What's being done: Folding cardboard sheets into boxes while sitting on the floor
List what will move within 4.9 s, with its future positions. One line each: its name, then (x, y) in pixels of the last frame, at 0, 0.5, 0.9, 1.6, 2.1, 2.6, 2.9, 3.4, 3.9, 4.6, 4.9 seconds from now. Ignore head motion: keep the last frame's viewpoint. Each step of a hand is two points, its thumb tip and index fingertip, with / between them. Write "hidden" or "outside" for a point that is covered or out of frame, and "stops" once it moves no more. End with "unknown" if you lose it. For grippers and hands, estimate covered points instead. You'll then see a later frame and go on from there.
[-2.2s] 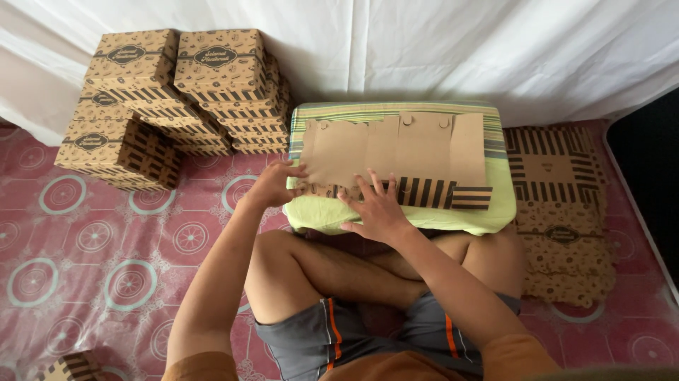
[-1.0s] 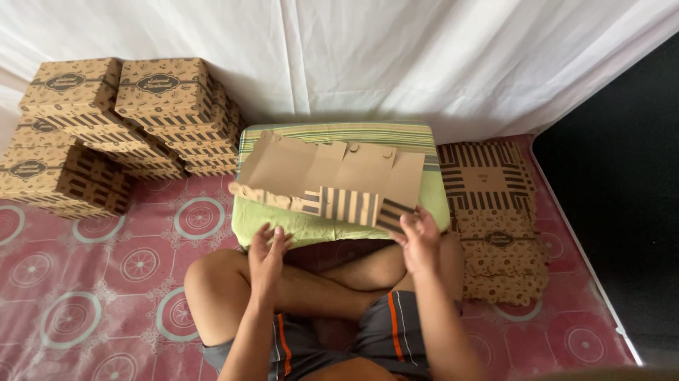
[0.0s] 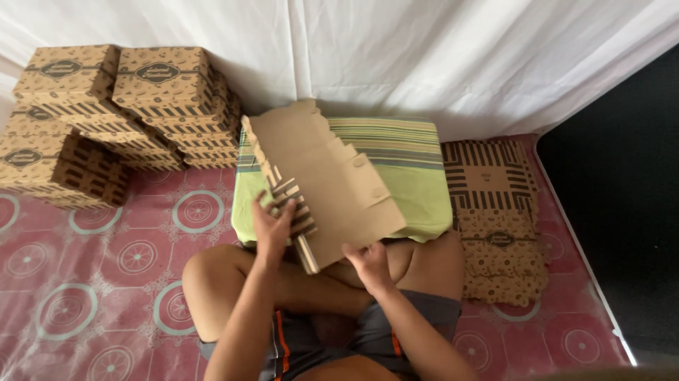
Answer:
brown cardboard box blank with striped flaps: (316, 182) (305, 176) (301, 172) (302, 172) (304, 169) (302, 166) stops
left hand: (292, 199)/(264, 191) (332, 210)/(328, 202) (342, 207)/(343, 191) (348, 218)/(350, 203) (356, 233)/(352, 204) (367, 222)/(359, 195) (358, 215)/(359, 194) (359, 217)/(354, 189) (361, 217)/(356, 190) (356, 219)/(353, 169) (361, 217)/(350, 168)
right hand: (339, 244)/(350, 237) (372, 214)/(379, 197) (352, 230)/(352, 219) (349, 246)/(353, 211) (361, 241)/(359, 220) (374, 213)/(367, 204) (369, 228)/(367, 203) (360, 231)/(366, 205) (353, 223)/(360, 196) (348, 217)/(356, 190) (361, 235)/(366, 206)

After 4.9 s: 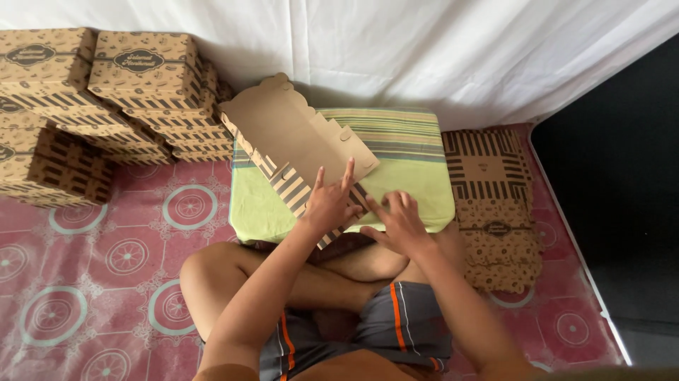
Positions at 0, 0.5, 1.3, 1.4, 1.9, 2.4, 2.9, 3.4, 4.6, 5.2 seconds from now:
brown cardboard box blank with striped flaps: (301, 157) (307, 163) (306, 174) (312, 179) (321, 175) (319, 175) (320, 180) stops
left hand: (363, 211)/(352, 160) (334, 201)/(315, 165) (341, 241)/(346, 220) (363, 241)/(362, 221) (395, 228)/(383, 201) (375, 219)/(361, 188) (369, 226)/(352, 162) (371, 223)/(347, 169) (374, 226)/(344, 164) (374, 227)/(346, 171)
right hand: (363, 229)/(368, 200) (369, 225)/(376, 205) (385, 189)/(395, 178) (409, 174)/(408, 173) (402, 134)/(402, 131) (370, 159)/(379, 133) (355, 200)/(366, 183) (347, 195)/(356, 169) (378, 197)/(380, 176) (352, 189)/(348, 169)

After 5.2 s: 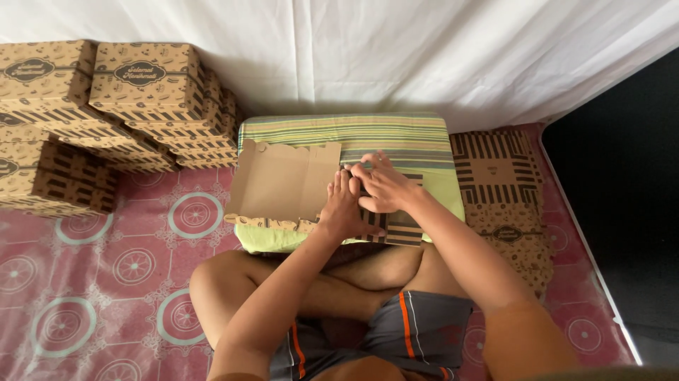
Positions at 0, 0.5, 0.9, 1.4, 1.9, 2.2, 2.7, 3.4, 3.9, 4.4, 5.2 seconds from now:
left hand: (385, 240)/(354, 182) (384, 239)/(355, 181) (385, 241)/(353, 175) (386, 241)/(350, 169) (386, 236)/(357, 171) (330, 240)/(308, 190) (329, 238)/(302, 174) (326, 234)/(319, 171) (330, 232)/(320, 174) (332, 236)/(322, 182) (330, 233)/(322, 180)
right hand: (361, 201)/(357, 180) (382, 208)/(377, 185) (401, 208)/(400, 187) (402, 204)/(403, 181) (394, 190)/(397, 173) (366, 170)/(367, 150) (322, 179)/(327, 178) (329, 170)/(333, 168) (335, 179)/(333, 169) (318, 182)/(313, 169) (328, 189)/(329, 171)

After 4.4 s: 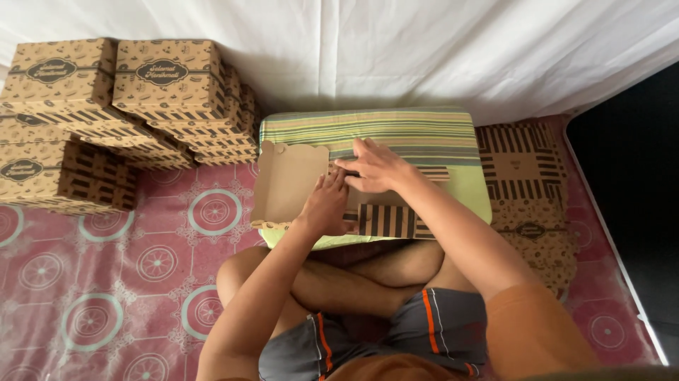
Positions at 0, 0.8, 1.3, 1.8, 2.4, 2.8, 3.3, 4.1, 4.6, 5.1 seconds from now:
left hand: (359, 234)/(347, 180) (357, 232)/(348, 177) (358, 225)/(348, 181) (318, 180)/(315, 145) (310, 176)/(294, 160) (319, 188)/(286, 161) (323, 197)/(299, 165) stops
right hand: (344, 180)/(338, 166) (355, 187)/(353, 167) (339, 176)/(335, 165) (344, 177)/(341, 163) (335, 183)/(325, 173) (332, 184)/(322, 171) (328, 185)/(315, 166) (298, 180)/(287, 163) (328, 185)/(319, 165) (331, 183)/(327, 165)

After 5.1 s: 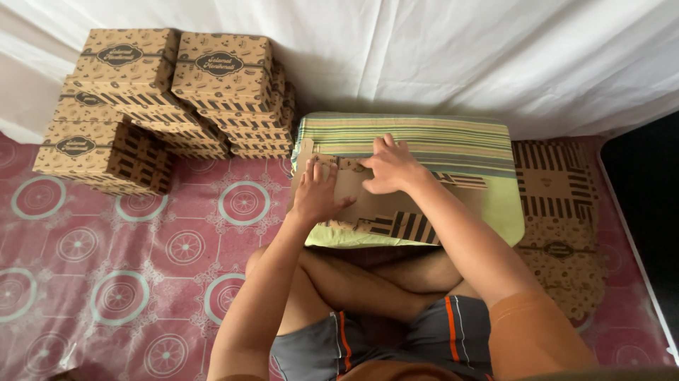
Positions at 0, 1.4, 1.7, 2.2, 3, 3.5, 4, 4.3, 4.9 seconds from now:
brown cardboard box blank with striped flaps: (384, 199) (385, 197) (384, 199) (382, 198) (391, 184) (411, 167) (402, 174) (401, 175) (406, 177)
left hand: (357, 200)/(333, 167) (325, 178)/(309, 155) (325, 179)/(307, 155) (321, 180)/(301, 152) (385, 255)/(351, 239) (435, 238)/(400, 204) (391, 257)/(378, 218) (379, 269)/(363, 228) (388, 262)/(376, 233)
right hand: (365, 184)/(362, 167) (362, 190)/(361, 168) (362, 190)/(361, 168) (361, 191)/(361, 166) (459, 165)/(466, 176) (443, 221)/(451, 190) (468, 221)/(478, 193) (466, 226)/(463, 201) (478, 224)/(476, 194)

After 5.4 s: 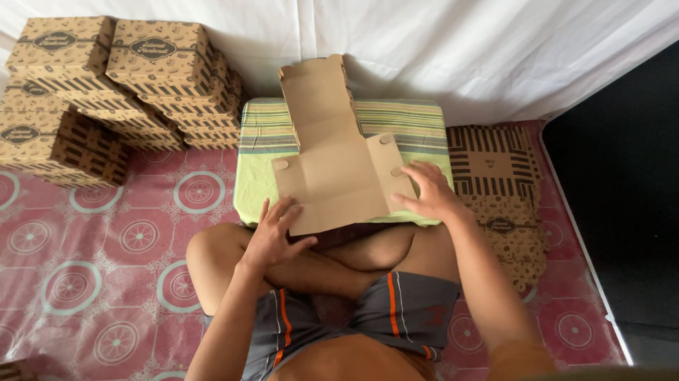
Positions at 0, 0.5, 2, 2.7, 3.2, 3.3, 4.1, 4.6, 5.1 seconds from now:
left hand: (312, 242)/(301, 207) (332, 214)/(308, 175) (312, 196)/(301, 176) (296, 191)/(285, 181) (364, 203)/(359, 190) (365, 203)/(363, 182) (364, 180)/(363, 184) (365, 179)/(362, 176) (368, 184)/(366, 180)
right hand: (390, 198)/(403, 168) (364, 200)/(375, 171) (384, 200)/(391, 168) (363, 196)/(367, 183) (371, 192)/(381, 177) (372, 190)/(382, 176) (369, 183)/(380, 173) stops

